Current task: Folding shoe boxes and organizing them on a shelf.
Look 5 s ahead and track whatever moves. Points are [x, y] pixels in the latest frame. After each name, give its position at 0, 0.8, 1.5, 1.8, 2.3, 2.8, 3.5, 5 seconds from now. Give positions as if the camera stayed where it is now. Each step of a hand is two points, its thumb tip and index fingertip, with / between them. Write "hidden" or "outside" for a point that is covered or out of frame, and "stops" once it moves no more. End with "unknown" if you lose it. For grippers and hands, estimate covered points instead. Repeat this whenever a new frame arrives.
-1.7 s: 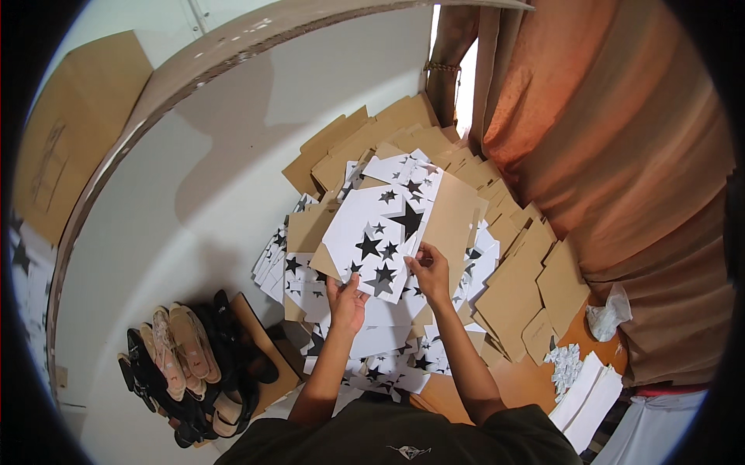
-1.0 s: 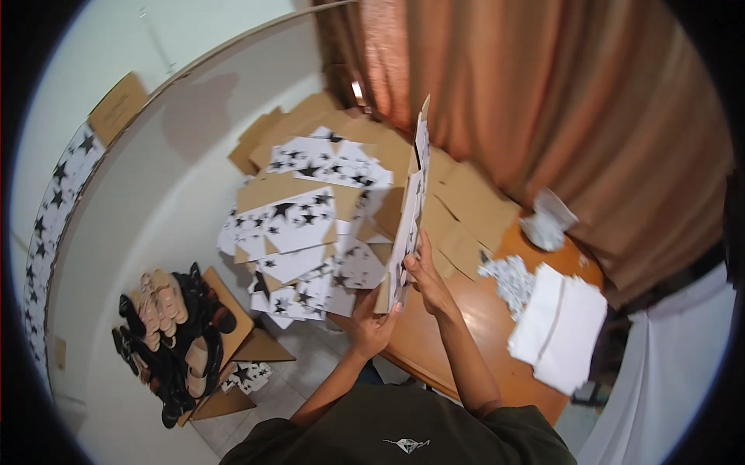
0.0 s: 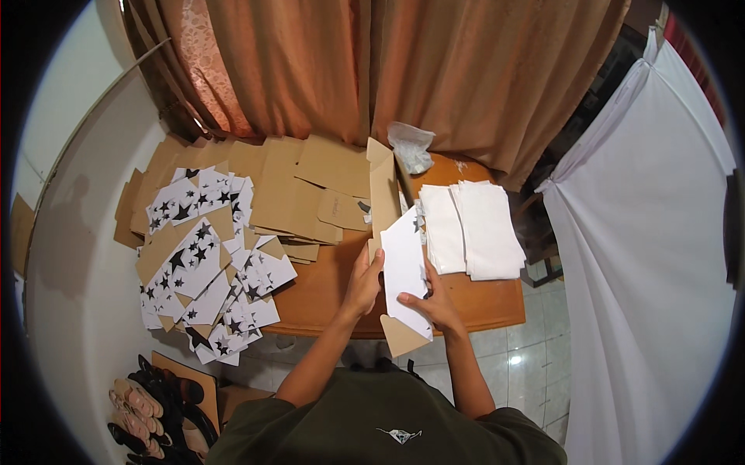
white shoe box with black stars: [398, 256] [386, 266] [402, 256] [395, 248] [380, 255] [379, 245] [378, 253] [386, 254]
left hand: [380, 249]/[384, 237] [363, 286]/[353, 265] [400, 271]/[386, 248] [389, 268]/[376, 244] [377, 275]/[368, 251] [380, 264]/[369, 242] [382, 269]/[369, 248] [381, 269]/[387, 267]
right hand: [399, 298]/[421, 256] [386, 284]/[407, 258] [409, 279]/[418, 251] [399, 265]/[414, 229] [380, 236]/[390, 206] [385, 252]/[399, 228] [389, 263]/[400, 240] [401, 281]/[398, 272]

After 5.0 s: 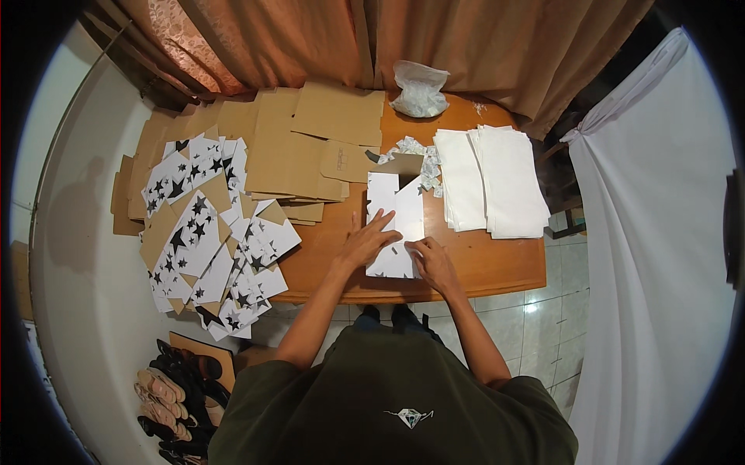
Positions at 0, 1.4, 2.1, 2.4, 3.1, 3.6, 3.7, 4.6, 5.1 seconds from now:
white shoe box with black stars: [395, 223] [397, 220] [389, 224] [391, 225] [398, 227] [392, 224] [397, 226] [392, 223] [376, 203]
left hand: [390, 241]/[396, 237] [403, 259]/[394, 226] [386, 210]/[371, 186] [395, 201]/[380, 181] [394, 188]/[382, 172] [392, 188]/[385, 175] [394, 193]/[387, 178] [420, 216]/[377, 184] [346, 204]/[329, 183]
right hand: [413, 256]/[409, 245] [408, 253]/[414, 243] [405, 169]/[414, 144] [400, 163]/[399, 147] [417, 181]/[399, 175] [410, 186]/[402, 178] [413, 190]/[407, 177] [426, 189]/[417, 189] [430, 192]/[443, 185]

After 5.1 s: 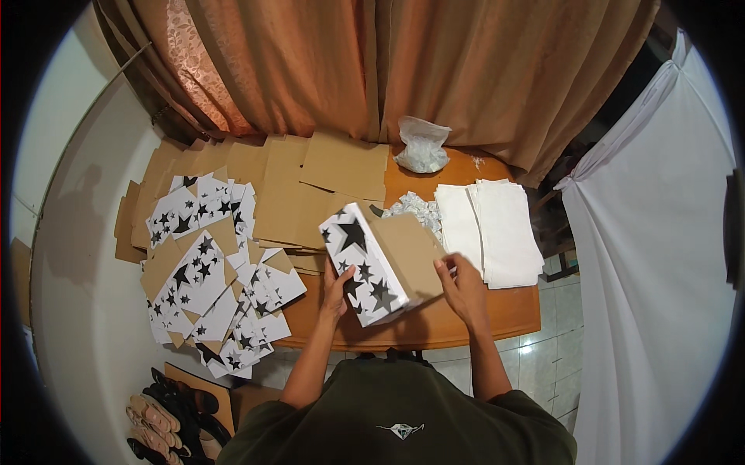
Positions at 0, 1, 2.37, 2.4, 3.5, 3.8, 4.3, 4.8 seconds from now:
white shoe box with black stars: [378, 263] [387, 267] [387, 275] stops
left hand: [356, 270]/[338, 248] [339, 296]/[321, 270] [356, 304]/[347, 283] [357, 302]/[347, 282] [507, 279]/[494, 258] [539, 261]/[521, 250] [530, 234]/[517, 225] [526, 221]/[519, 214]
right hand: [435, 264]/[446, 255] [413, 326]/[437, 291] [422, 304]/[441, 277] [422, 305]/[441, 278] [524, 288]/[536, 270] [556, 273]/[559, 257] [556, 235]/[558, 227] [545, 225]/[552, 216]

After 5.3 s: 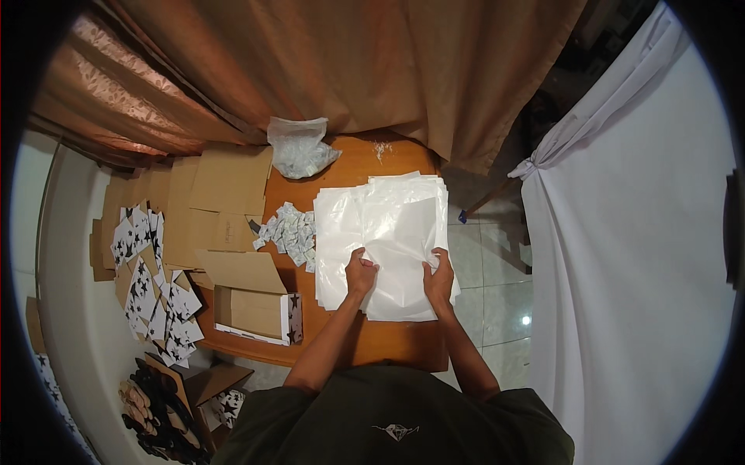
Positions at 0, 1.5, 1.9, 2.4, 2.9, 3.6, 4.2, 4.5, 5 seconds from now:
white tissue paper sheet: [403, 248] [232, 317] [233, 312] [230, 315] [238, 315] stops
left hand: [379, 266]/[364, 251] [178, 348]/[178, 343] [183, 332]/[183, 330] [194, 328]/[190, 315] [202, 318]/[204, 307] [212, 316]/[220, 301] [211, 314]/[215, 306] [211, 314]/[218, 303] [189, 309]/[192, 300]
right hand: [424, 265]/[433, 252] [240, 359]/[245, 346] [233, 337]/[242, 329] [211, 333]/[205, 319] [218, 326]/[214, 308] [234, 320]/[229, 305] [234, 320]/[238, 316] [231, 319]/[234, 314] [207, 315]/[205, 303]

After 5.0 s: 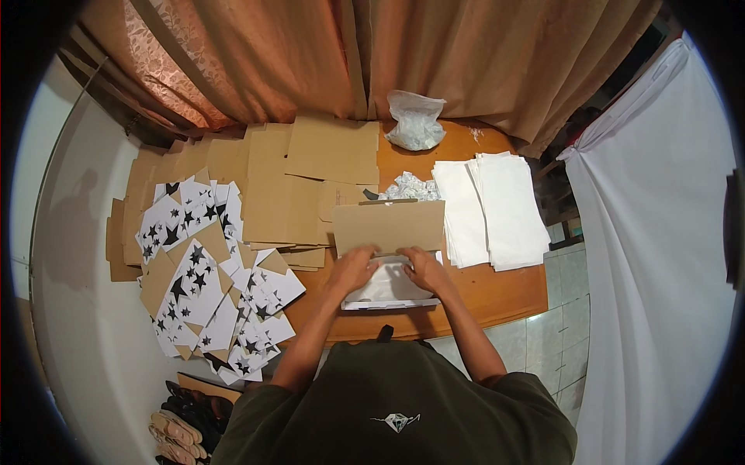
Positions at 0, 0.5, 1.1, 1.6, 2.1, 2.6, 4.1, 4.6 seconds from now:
white shoe box with black stars: [390, 256] [390, 256] [390, 256] [390, 256] [390, 256] [390, 256] [357, 271] [361, 268]
small silica gel packet: hidden hidden hidden hidden [465, 184] [489, 193] [364, 285] [364, 285]
left hand: [377, 266]/[377, 253] [403, 235]/[400, 225] [478, 260]/[471, 254] [480, 219]/[473, 216] [460, 198]/[454, 186] [480, 203]/[476, 193] [346, 225]/[344, 214] [349, 220]/[346, 215]
right hand: [406, 267]/[399, 254] [425, 241]/[425, 227] [465, 268]/[460, 251] [489, 212]/[487, 202] [462, 193]/[460, 186] [483, 200]/[480, 197] [368, 237]/[367, 226] [372, 218]/[368, 210]

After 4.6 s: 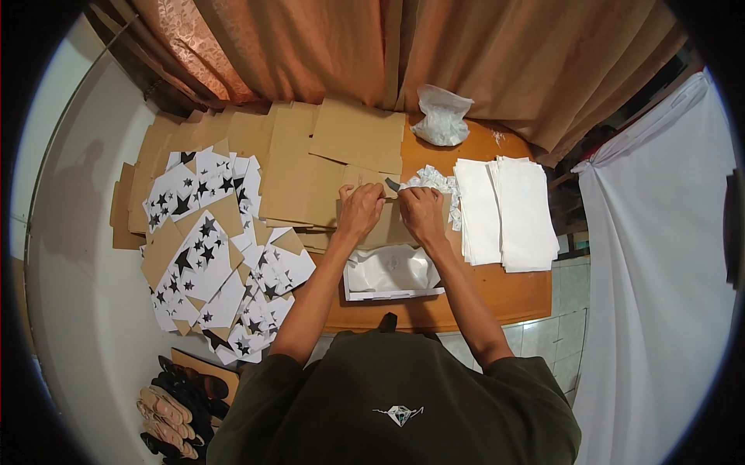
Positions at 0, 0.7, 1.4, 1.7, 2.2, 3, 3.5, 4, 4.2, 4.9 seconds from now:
white shoe box with black stars: [392, 250] [393, 281] [398, 285] [399, 285] [396, 281] [399, 274] stops
left hand: [383, 201]/[381, 197] [384, 293]/[384, 285] [386, 325]/[390, 317] [384, 328]/[385, 319] [374, 322]/[382, 312] [385, 314]/[393, 307] [392, 314]/[395, 304] [390, 311]/[394, 301] [395, 315]/[397, 304] [396, 306]/[396, 298]
right hand: [405, 203]/[402, 195] [409, 291]/[407, 283] [421, 322]/[420, 317] [419, 325]/[416, 318] [417, 322]/[412, 311] [420, 316]/[415, 305] [416, 317]/[417, 308] [413, 320]/[416, 313] [414, 317]/[418, 310] [415, 311]/[411, 302]

